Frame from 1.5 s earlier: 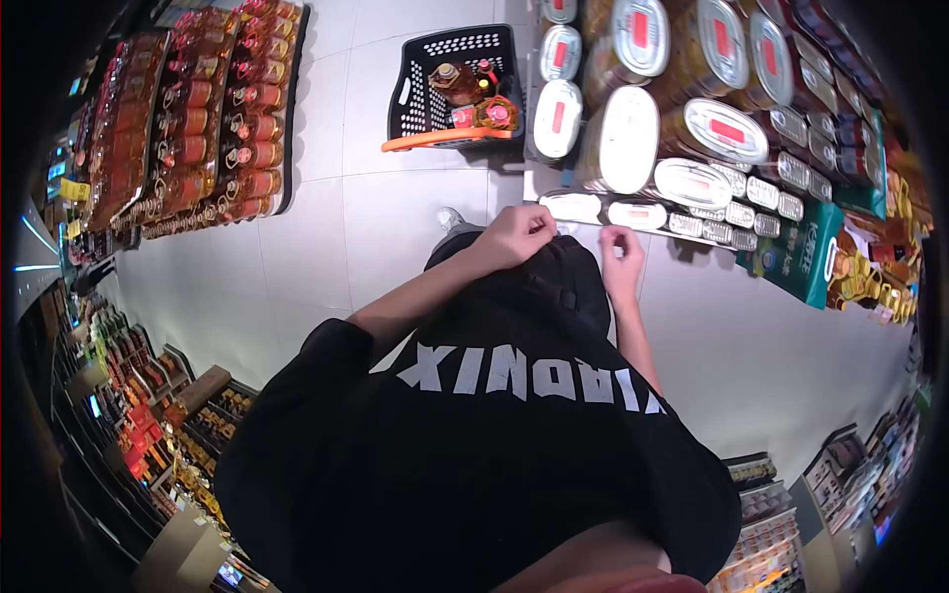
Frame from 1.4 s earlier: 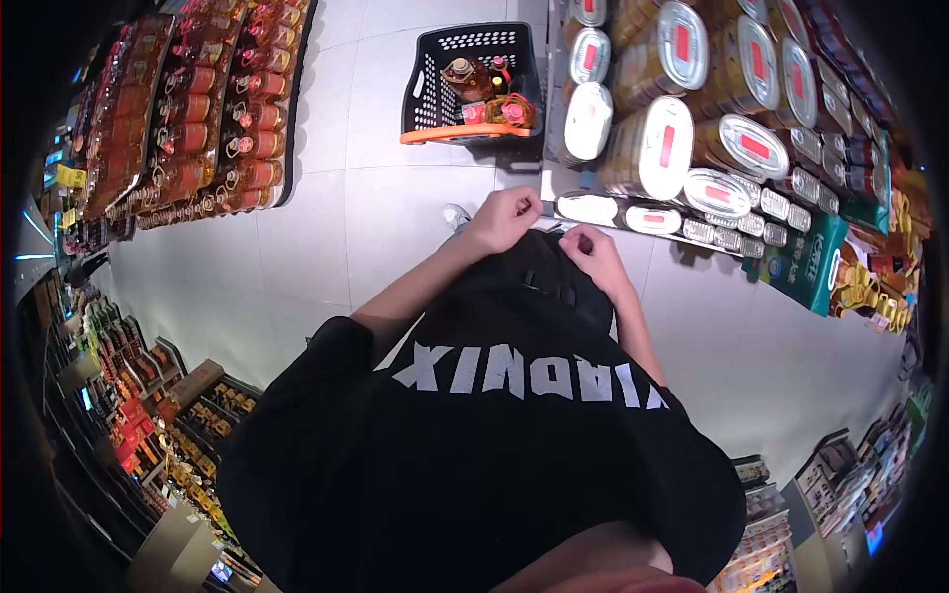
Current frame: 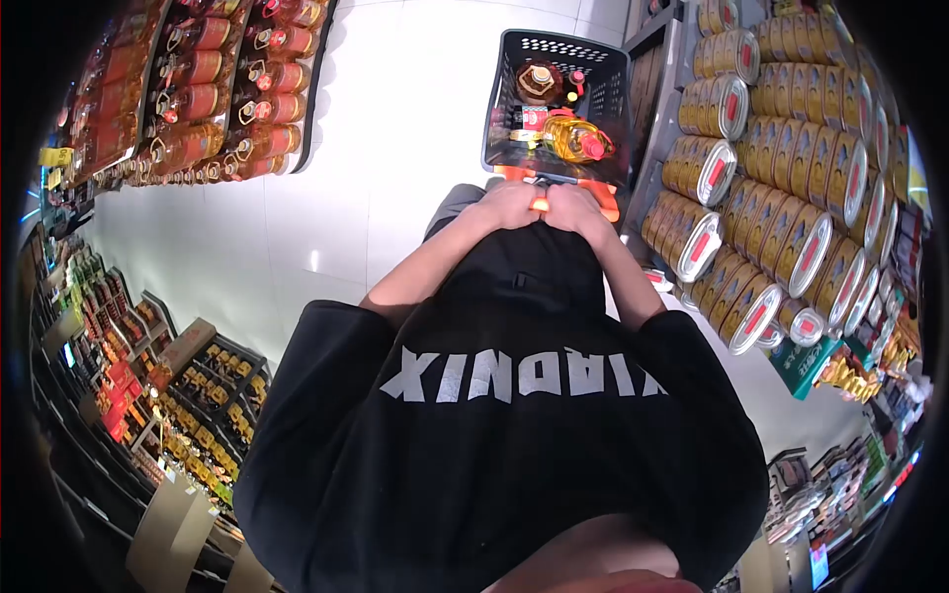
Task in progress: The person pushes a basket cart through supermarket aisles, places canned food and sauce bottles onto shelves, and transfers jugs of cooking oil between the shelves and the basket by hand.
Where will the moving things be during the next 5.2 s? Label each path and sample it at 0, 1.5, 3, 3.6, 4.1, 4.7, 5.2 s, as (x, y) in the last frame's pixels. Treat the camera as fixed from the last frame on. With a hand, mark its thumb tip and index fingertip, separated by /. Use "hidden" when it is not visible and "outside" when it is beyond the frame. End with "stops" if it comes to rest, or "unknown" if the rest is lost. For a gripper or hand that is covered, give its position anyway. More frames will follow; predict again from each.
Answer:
oval yellow fish can: hidden (522, 141) (565, 150) (641, 367) (693, 382) (758, 335) (761, 312)
left hand: (536, 214)/(540, 204) (517, 130)/(515, 141) (555, 136)/(609, 113) (664, 400)/(664, 384) (693, 424)/(733, 400) (750, 370)/(780, 351) (756, 358)/(783, 341)
right hand: (552, 212)/(556, 208) (522, 145)/(526, 138) (589, 180)/(581, 161) (658, 434)/(656, 403) (707, 424)/(716, 402) (777, 362)/(781, 352) (782, 341)/(785, 330)

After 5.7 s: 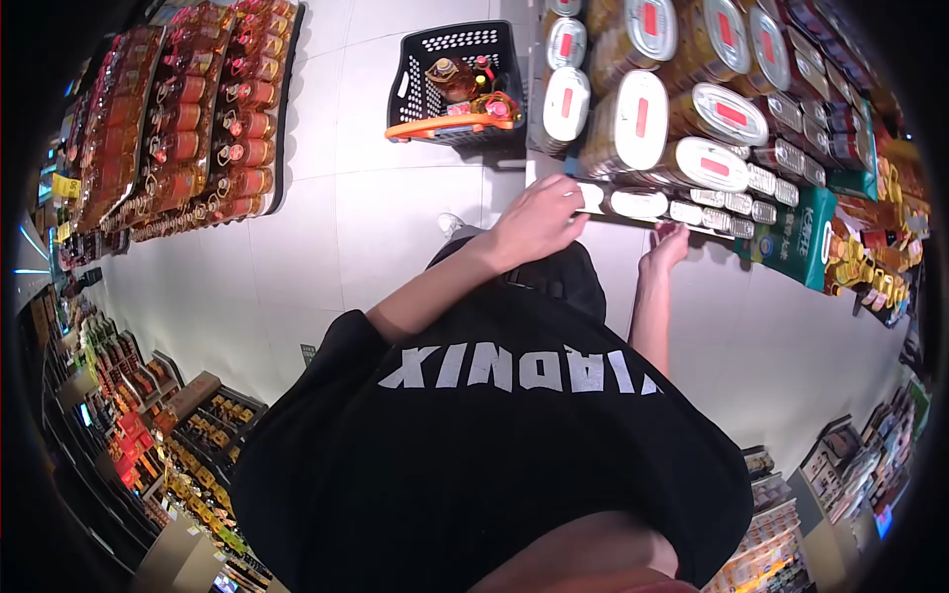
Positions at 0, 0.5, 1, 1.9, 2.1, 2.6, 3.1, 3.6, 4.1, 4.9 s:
black basket cart with orange handle: (455, 85) (455, 85) (448, 76) (451, 6) outside outside outside outside outside outside
yellow cooking oil jug with red cap: (494, 108) (494, 108) (494, 108) (494, 108) (494, 108) (494, 108) (494, 108) (494, 108) (494, 108) (502, 16)
left hand: (581, 222)/(579, 205) (391, 179)/(387, 170) (423, 133)/(425, 129) (416, 26)/(416, 30) (421, 7)/(422, 10) outside outside outside outside outside
right hand: (682, 222)/(668, 219) (433, 153)/(447, 129) (437, 128)/(448, 126) (438, 29)/(445, 30) (439, 7)/(448, 7) outside outside unknown

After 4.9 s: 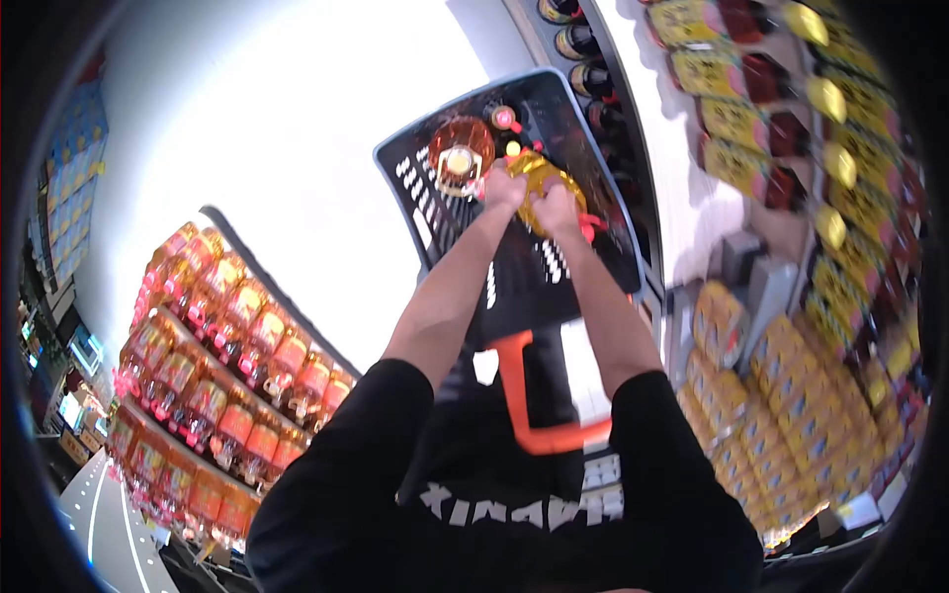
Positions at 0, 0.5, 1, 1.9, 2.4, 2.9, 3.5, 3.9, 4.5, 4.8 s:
slim sauce bottle with yellow cap: (513, 150) (508, 150) (524, 215) (573, 534) (740, 325) (751, 226) (742, 209) (747, 203) stops
left hand: (521, 175)/(504, 163) (513, 154)/(513, 147) (494, 253)/(488, 223) (588, 579)/(611, 561) (716, 304)/(728, 301) (729, 219)/(742, 225) (720, 207)/(723, 209) (591, 446)/(578, 428) (571, 428)/(562, 418) (561, 413)/(553, 402)
right hand: (533, 193)/(548, 185) (521, 172)/(526, 159) (562, 176)/(550, 184) (513, 531)/(563, 487) (721, 360)/(756, 341) (741, 241)/(765, 238) (733, 221)/(757, 213) (608, 439)/(595, 414) (585, 424)/(585, 404) (582, 413)/(580, 392)

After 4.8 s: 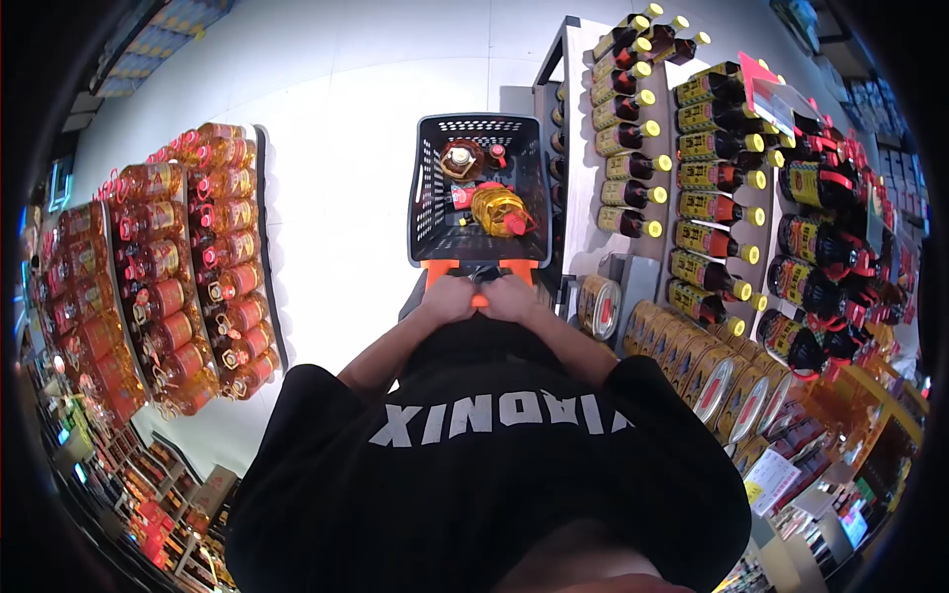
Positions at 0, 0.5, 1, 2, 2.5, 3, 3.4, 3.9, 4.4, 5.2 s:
black basket cart with orange handle: (480, 191) (483, 155) (484, 115) (484, 32) outside outside outside outside (680, 4) (699, 20)
left hand: (469, 304)/(465, 297) (473, 254)/(465, 247) (473, 193)/(466, 187) (478, 71)/(471, 69) (465, 0)/outside outside outside outside outside outside
right hand: (483, 309)/(486, 295) (483, 257)/(486, 244) (485, 195)/(488, 183) (494, 71)/(500, 73) (475, 6)/(481, 11) outside outside outside outside outside

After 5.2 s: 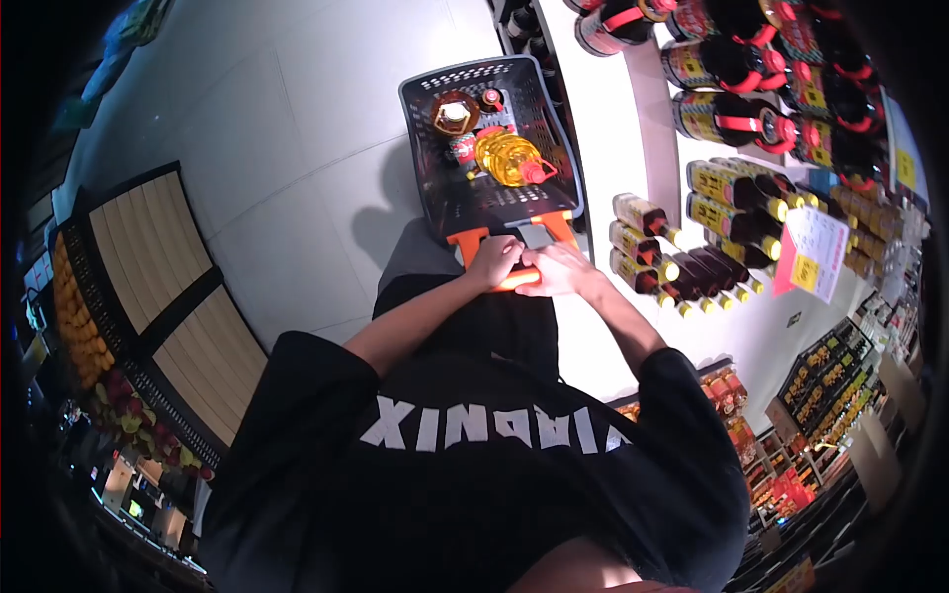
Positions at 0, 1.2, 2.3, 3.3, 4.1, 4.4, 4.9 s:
dark soy sauce jug with gold neck and red cap: (491, 102) (502, 111) (610, 101) (629, 71) stops
left hand: (521, 244)/(519, 253) (490, 98)/(489, 96) (588, 90)/(600, 95) (562, 260)/(552, 243) (519, 288)/(517, 277) (495, 247)/(497, 232) (506, 174)/(508, 171)
right hand: (527, 290)/(537, 268) (509, 115)/(511, 111) (623, 115)/(618, 120) (639, 65)/(634, 81) (505, 242)/(519, 256) (479, 220)/(484, 231) (534, 169)/(550, 157)

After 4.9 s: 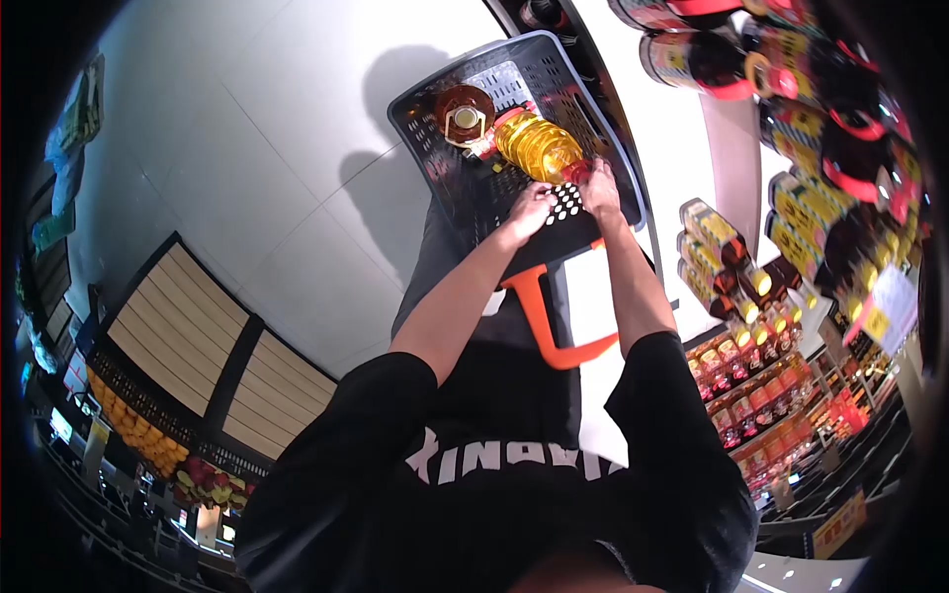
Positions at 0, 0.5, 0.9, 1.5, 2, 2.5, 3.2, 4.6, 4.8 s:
dark soy sauce jug with red label: (488, 141) (488, 141) (488, 141) (490, 147) (491, 153) (499, 166) (531, 222) (721, 120) (718, 122)
yellow cooking oil jug with red cap: (540, 148) (537, 144) (527, 109) (514, 94) (517, 94) (505, 89) (516, 99) stops
left hand: (552, 196)/(552, 188) (533, 167)/(549, 173) (529, 132)/(520, 129) (494, 158)/(481, 138) (499, 157)/(487, 131) (511, 177)/(480, 162) (536, 235)/(529, 236) (730, 164)/(724, 127) (721, 280)/(708, 239)
right hand: (582, 178)/(596, 158) (544, 169)/(559, 171) (524, 111)/(538, 118) (506, 54)/(519, 56) (517, 59)/(528, 81) (505, 63)/(521, 79) (557, 172)/(534, 179) (736, 177)/(778, 170) (732, 168)/(778, 162)

